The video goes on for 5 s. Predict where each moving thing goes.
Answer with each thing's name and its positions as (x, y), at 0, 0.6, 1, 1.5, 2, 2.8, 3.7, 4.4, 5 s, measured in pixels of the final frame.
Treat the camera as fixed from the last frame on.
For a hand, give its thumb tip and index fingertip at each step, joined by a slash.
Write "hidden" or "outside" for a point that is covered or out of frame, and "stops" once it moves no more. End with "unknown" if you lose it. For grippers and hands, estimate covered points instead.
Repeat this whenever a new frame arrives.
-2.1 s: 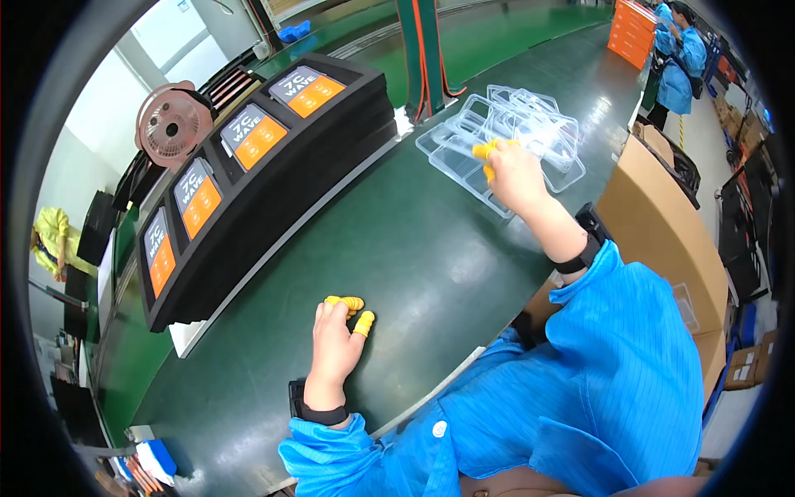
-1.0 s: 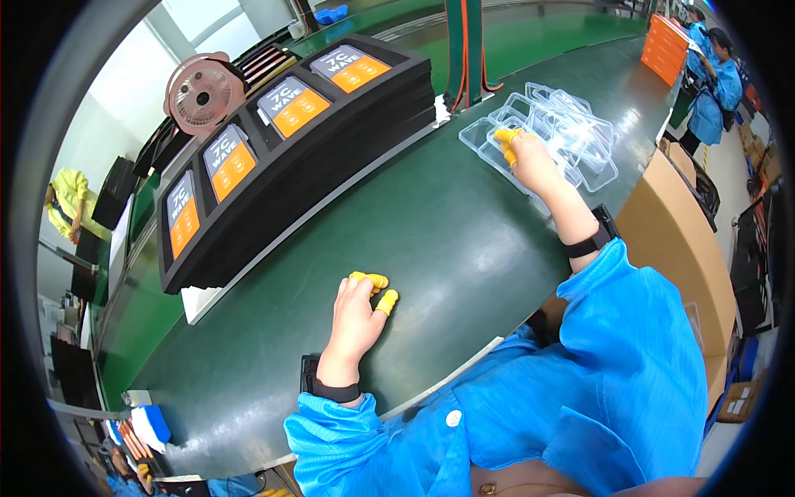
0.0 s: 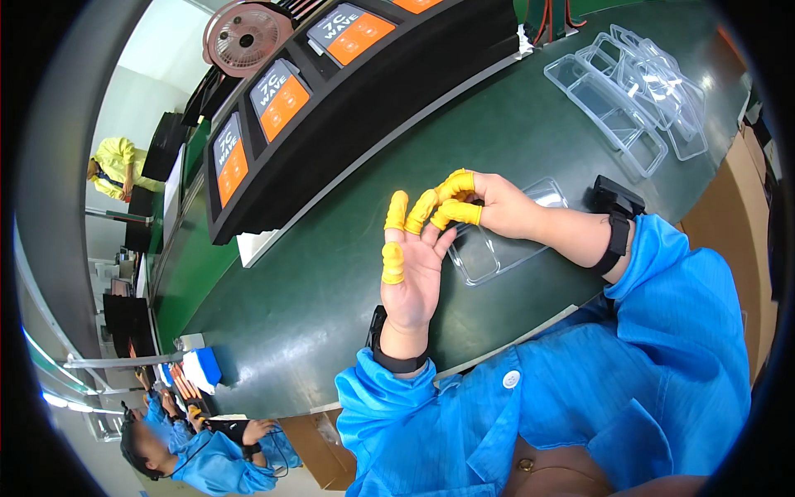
left hand: (387, 244)/(407, 192) (448, 229)/(403, 196) (433, 217)/(396, 197) (450, 223)/(414, 194) (359, 259)/(405, 190) (218, 260)/(225, 248) (200, 218)/(208, 216) (402, 211)/(373, 183) (415, 217)/(411, 199)
right hand: (445, 208)/(434, 195) (456, 216)/(452, 209) (474, 168)/(471, 166) (462, 201)/(459, 197) (453, 228)/(437, 197) (419, 263)/(409, 241) (406, 260)/(397, 240) (414, 259)/(407, 246) (474, 159)/(465, 150)

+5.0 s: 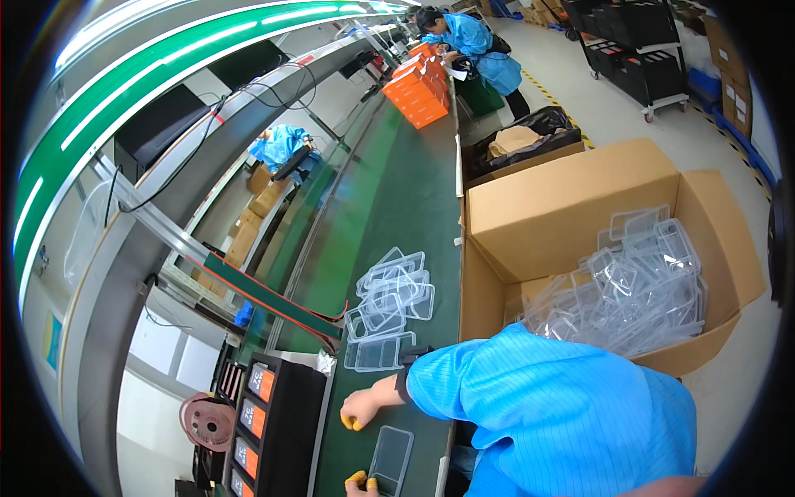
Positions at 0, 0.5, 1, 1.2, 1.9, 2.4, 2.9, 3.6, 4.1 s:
left hand: (369, 479)/(360, 472) (369, 488)/(365, 482) (361, 492)/(357, 486) (363, 488)/(358, 484) (367, 493)/(359, 491) (368, 479)/(361, 483) (369, 480)/(362, 482) stops
right hand: (359, 434)/(354, 432) (360, 453)/(353, 451) (363, 464)/(341, 454) (360, 459)/(341, 445) (361, 457)/(347, 441) (368, 448)/(361, 438) (363, 445)/(341, 433) (289, 358)/(292, 324) (284, 352)/(288, 327)

